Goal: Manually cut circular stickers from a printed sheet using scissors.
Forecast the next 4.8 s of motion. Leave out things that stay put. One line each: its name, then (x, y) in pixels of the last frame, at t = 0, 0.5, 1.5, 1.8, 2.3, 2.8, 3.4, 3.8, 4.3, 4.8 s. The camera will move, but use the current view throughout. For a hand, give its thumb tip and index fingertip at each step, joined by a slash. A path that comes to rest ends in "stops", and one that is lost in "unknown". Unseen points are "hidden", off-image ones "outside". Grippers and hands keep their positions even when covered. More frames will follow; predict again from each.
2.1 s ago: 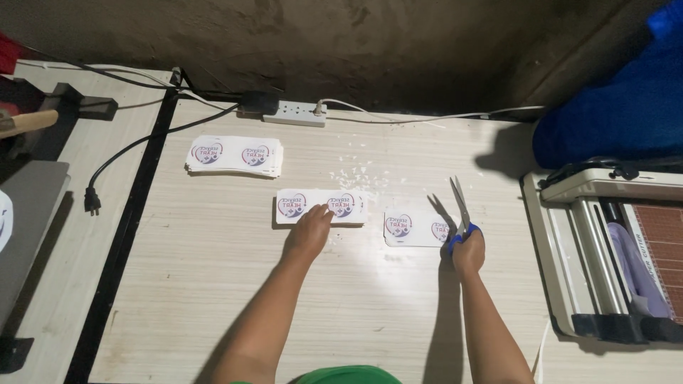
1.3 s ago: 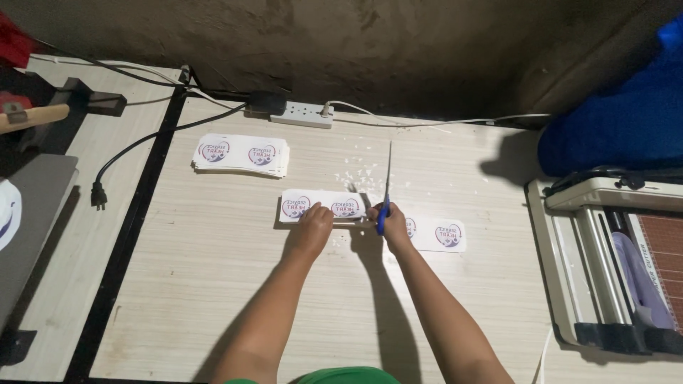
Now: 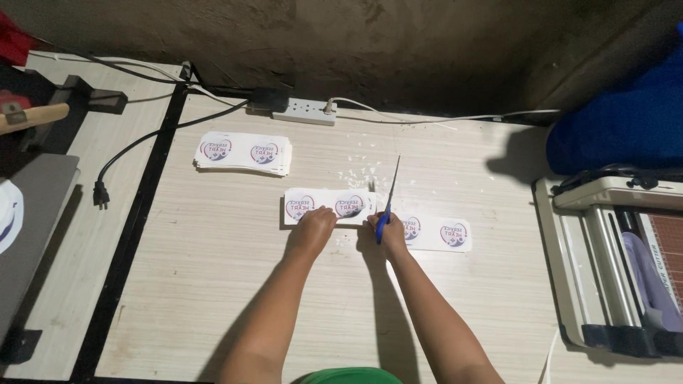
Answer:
blue-handled scissors: (388, 204) (380, 196) (413, 201) (416, 209) (404, 221) (405, 221) (402, 224) (409, 218) stops
two-logo sticker sheet: (328, 205) (327, 203) (342, 203) (341, 196) (343, 189) (343, 189) (340, 185) (347, 207) (354, 217) (355, 217)
left hand: (332, 221)/(333, 218) (335, 221)/(335, 219) (337, 206)/(340, 209) (332, 200)/(334, 201) (335, 192)/(336, 197) (336, 193)/(338, 201) (332, 189)/(332, 194) (340, 192)/(330, 206) (350, 198)/(344, 207) (351, 199)/(347, 208)
right hand: (370, 216)/(374, 217) (363, 209)/(367, 212) (392, 214)/(394, 213) (401, 224)/(400, 222) (410, 251)/(394, 243) (410, 251)/(395, 243) (403, 253)/(399, 250) (416, 245)/(402, 241) (407, 241)/(399, 236) (407, 241)/(401, 237)

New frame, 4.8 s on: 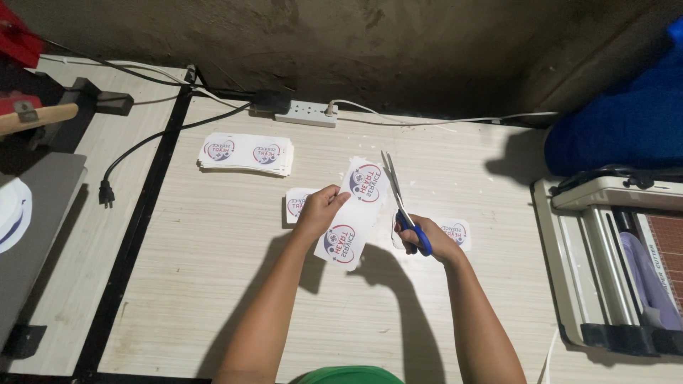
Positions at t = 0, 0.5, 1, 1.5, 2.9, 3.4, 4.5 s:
blue-handled scissors: (402, 209) (414, 191) (439, 172) (423, 185) (404, 209) (406, 209) (412, 201)
two-logo sticker sheet: (353, 212) (358, 226) (372, 185) (347, 179) (341, 170) (356, 181) (364, 199)
left hand: (349, 194)/(346, 203) (357, 206)/(353, 215) (330, 186)/(357, 202) (352, 191)/(357, 196) (344, 185)/(348, 192) (343, 187)/(347, 180) (351, 195)/(356, 197)
right hand: (403, 234)/(398, 232) (399, 211)/(403, 209) (413, 183)/(417, 183) (396, 200)/(402, 197) (405, 234)/(398, 231) (403, 235)/(400, 233) (418, 225)/(404, 222)

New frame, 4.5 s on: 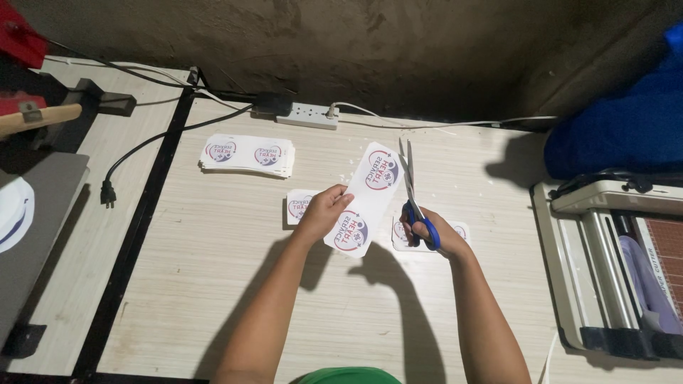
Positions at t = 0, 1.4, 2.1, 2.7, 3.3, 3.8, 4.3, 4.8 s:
blue-handled scissors: (412, 202) (472, 189) (485, 227) (483, 228) (441, 209) (376, 192) (381, 192) (386, 196)
two-logo sticker sheet: (365, 199) (408, 202) (442, 227) (438, 226) (430, 228) stops
left hand: (352, 196)/(356, 197) (369, 218)/(367, 204) (403, 231)/(404, 225) (395, 240)/(398, 232) (333, 222)/(333, 204) stops
right hand: (418, 225)/(405, 223) (444, 195)/(453, 195) (472, 243)/(481, 240) (464, 239)/(482, 243) (422, 220)/(429, 218) (361, 207)/(373, 207) (365, 205)/(371, 206) (369, 207)/(372, 211)

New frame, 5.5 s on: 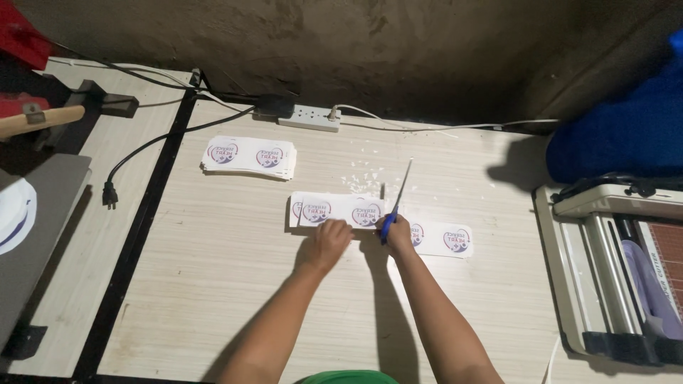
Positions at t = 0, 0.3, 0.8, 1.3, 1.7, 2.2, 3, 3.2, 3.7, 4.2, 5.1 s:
blue-handled scissors: (395, 208) (401, 191) (403, 207) (399, 209) (400, 212) (416, 199) (417, 197) (421, 194) (437, 175) (411, 203) (412, 207)
two-logo sticker sheet: (340, 210) (340, 198) (336, 169) (338, 170) (329, 160) (366, 192) (368, 198) (369, 211) (367, 193) (345, 178) (347, 176)
left hand: (348, 234)/(349, 226) (360, 209)/(363, 219) (350, 183)/(349, 187) (353, 184)/(353, 189) (340, 179)/(343, 182) (355, 199)/(359, 201) (356, 205)/(359, 205) (358, 212)/(360, 212) (370, 215)/(377, 209) (355, 192)/(358, 197) (355, 190)/(357, 189)
right hand: (379, 220)/(381, 217) (383, 204)/(388, 201) (405, 234)/(390, 228) (403, 234)/(391, 228) (394, 237)/(396, 237) (424, 223)/(405, 219) (416, 219)/(409, 220) (412, 214)/(412, 215) (409, 191)/(414, 193) (416, 228)/(403, 225) (417, 235)/(408, 227)

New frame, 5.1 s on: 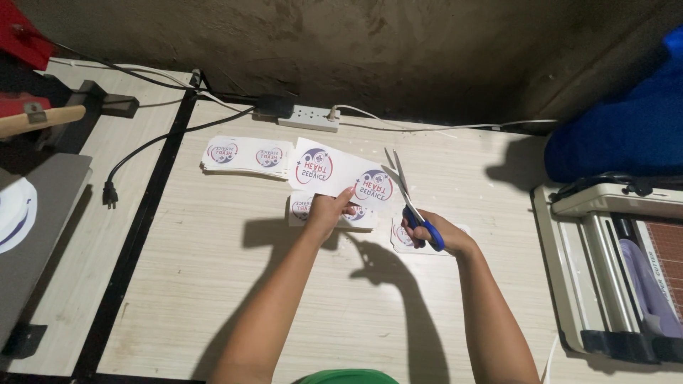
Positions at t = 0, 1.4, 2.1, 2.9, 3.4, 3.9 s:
blue-handled scissors: (409, 205) (415, 198) (414, 204) (494, 223) (485, 229) (486, 230)
two-logo sticker sheet: (345, 176) (368, 206) (364, 212) (436, 225) (434, 242) (435, 240)
left hand: (352, 189)/(354, 188) (360, 205)/(367, 206) (357, 210)/(362, 214) (396, 228)/(397, 228) (403, 232)/(391, 225) (409, 230)/(393, 221)
right hand: (413, 233)/(405, 225) (423, 225)/(409, 218) (414, 226)/(414, 229) (473, 226)/(479, 226) (472, 241)/(479, 241) (473, 245)/(477, 245)

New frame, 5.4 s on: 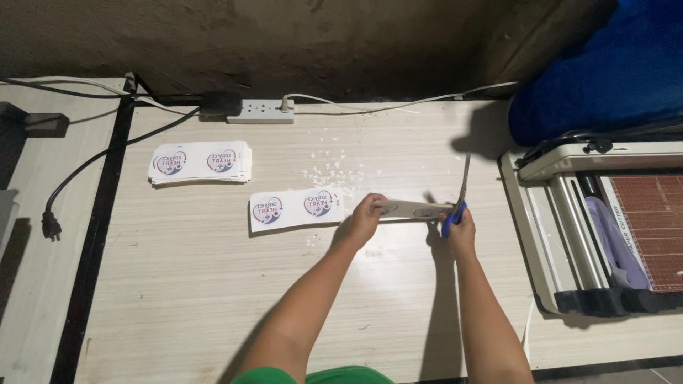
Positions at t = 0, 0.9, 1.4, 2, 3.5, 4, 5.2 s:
blue-handled scissors: (460, 203) (466, 200) (443, 189) (449, 193) (361, 189) (360, 193) (346, 211)
two-logo sticker sheet: (411, 209) (412, 209) (398, 211) (397, 210) (395, 216) stops
two-logo sticker sheet: (295, 208) (295, 208) (295, 208) (295, 208) (291, 183) (297, 205) (277, 178)
thin stack of trimmed sticker sheets: (411, 210) (411, 210) (397, 212) (397, 212) (395, 218) stops
left hand: (381, 211)/(387, 205) (374, 206)/(377, 202) (363, 210)/(365, 205) (368, 203)/(362, 192) (286, 182)/(289, 181) (299, 226)/(299, 221) (283, 191)/(292, 191)
right hand: (439, 214)/(447, 206) (444, 211)/(451, 211) (435, 207)/(436, 200) (439, 213)/(436, 209) (349, 196)/(347, 197) (343, 200)/(346, 207) (356, 238)/(348, 234)

